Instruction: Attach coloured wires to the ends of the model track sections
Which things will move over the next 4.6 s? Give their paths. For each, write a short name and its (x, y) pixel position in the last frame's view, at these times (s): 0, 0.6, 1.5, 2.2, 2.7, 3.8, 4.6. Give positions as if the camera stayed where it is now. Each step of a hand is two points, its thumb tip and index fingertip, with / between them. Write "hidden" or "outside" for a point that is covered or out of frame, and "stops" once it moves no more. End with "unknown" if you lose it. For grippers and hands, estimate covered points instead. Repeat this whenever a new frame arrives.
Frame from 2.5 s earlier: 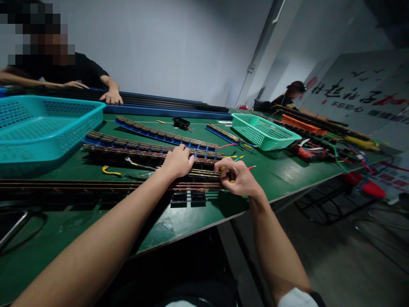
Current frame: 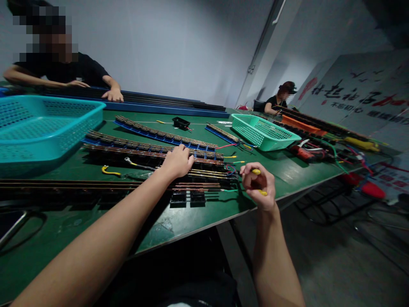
yellow-handled pliers: (254, 182) (244, 184) (258, 182) (274, 210) (258, 206) (279, 214) (230, 138)
right hand: (245, 188)/(246, 174) (245, 200)/(239, 184) (249, 185)/(264, 174) (274, 231)/(288, 198) (246, 214)/(253, 202) (268, 230)/(286, 208) (229, 140)/(232, 128)

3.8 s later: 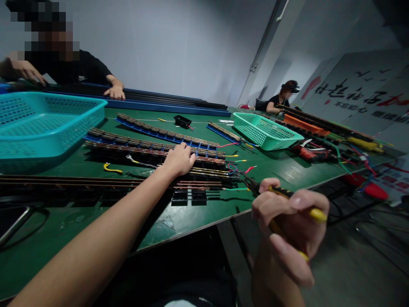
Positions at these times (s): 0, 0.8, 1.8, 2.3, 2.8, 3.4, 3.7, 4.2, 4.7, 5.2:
yellow-handled pliers: (283, 213) (232, 136) (232, 138) (245, 142) (232, 150) (218, 159) (227, 147) (254, 149) (245, 160) (246, 162)
right hand: (271, 230)/(290, 208) (231, 139)/(235, 126) (227, 139)/(234, 127) (247, 140)/(252, 125) (232, 159)/(227, 149) (221, 169)/(212, 161) (222, 156)/(221, 147) (250, 159)/(260, 135) (237, 167)/(239, 154) (239, 167)/(247, 154)

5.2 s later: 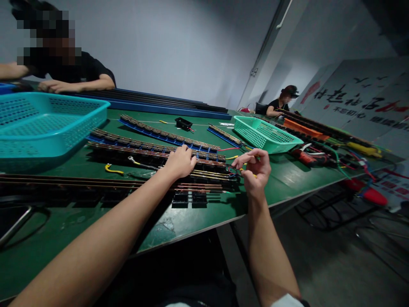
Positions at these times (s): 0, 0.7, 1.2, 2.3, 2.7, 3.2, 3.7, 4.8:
yellow-handled pliers: (247, 165) (226, 176) (250, 167) (274, 184) (264, 181) (245, 197) (254, 189) (260, 207)
right hand: (239, 170)/(248, 157) (226, 184)/(221, 178) (240, 168)/(248, 162) (269, 189)/(285, 175) (256, 188)/(262, 177) (245, 208)/(244, 205) (246, 196)/(253, 191) (261, 221)/(273, 206)

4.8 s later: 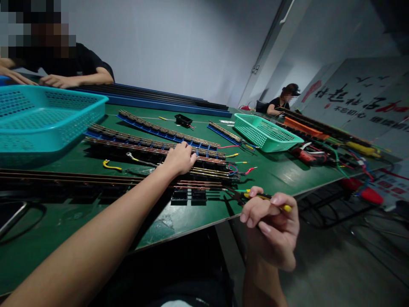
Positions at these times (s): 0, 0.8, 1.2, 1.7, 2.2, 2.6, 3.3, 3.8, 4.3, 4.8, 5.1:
yellow-handled pliers: (261, 206) (249, 223) (272, 221) (251, 133) (234, 137) (227, 139) (240, 138) (243, 144) (233, 149) (225, 152) (237, 148)
right hand: (262, 220)/(274, 205) (236, 238)/(239, 238) (271, 242)/(282, 238) (248, 133)/(254, 121) (232, 139)/(236, 126) (223, 145)/(219, 135) (236, 139)/(242, 123) (243, 145)/(245, 130) (224, 141)/(220, 144) (217, 143)/(217, 151) (240, 135)/(237, 138)

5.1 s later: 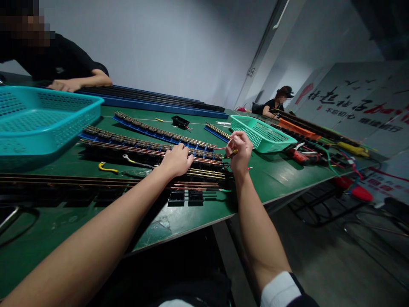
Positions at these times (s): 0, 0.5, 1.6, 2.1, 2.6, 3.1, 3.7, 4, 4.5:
yellow-handled pliers: (233, 149) (250, 159) (240, 166) (238, 164) (242, 163) (223, 168) (249, 163) (248, 164) (234, 168)
right hand: (235, 137)/(232, 139) (263, 153)/(252, 148) (239, 160)/(237, 160) (238, 157)/(237, 153) (241, 155)/(239, 156) (217, 176)/(222, 172) (253, 152)/(251, 157) (252, 157)/(253, 155) (238, 158)/(249, 148)

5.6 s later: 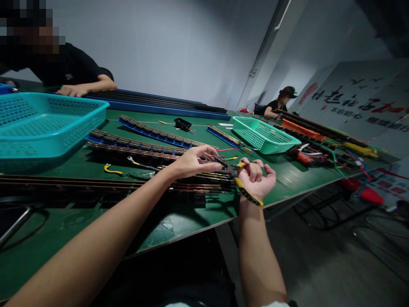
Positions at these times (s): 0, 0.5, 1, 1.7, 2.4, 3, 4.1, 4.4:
yellow-handled pliers: (239, 177) (236, 176) (238, 178) (240, 170) (247, 173) (238, 173) (223, 175) (223, 174)
left hand: (220, 167)/(218, 158) (220, 179)/(218, 166) (221, 182)/(220, 170) (221, 173)/(220, 160) (228, 179)/(224, 166) (233, 165)/(226, 176) (224, 161)/(213, 173) (225, 158)/(217, 173)
right hand: (267, 163)/(263, 168) (261, 164)/(260, 168) (275, 161)/(269, 156) (300, 181)/(271, 157) (283, 190)/(260, 163) (275, 174)/(247, 151) (252, 165)/(241, 172) (273, 165)/(253, 188)

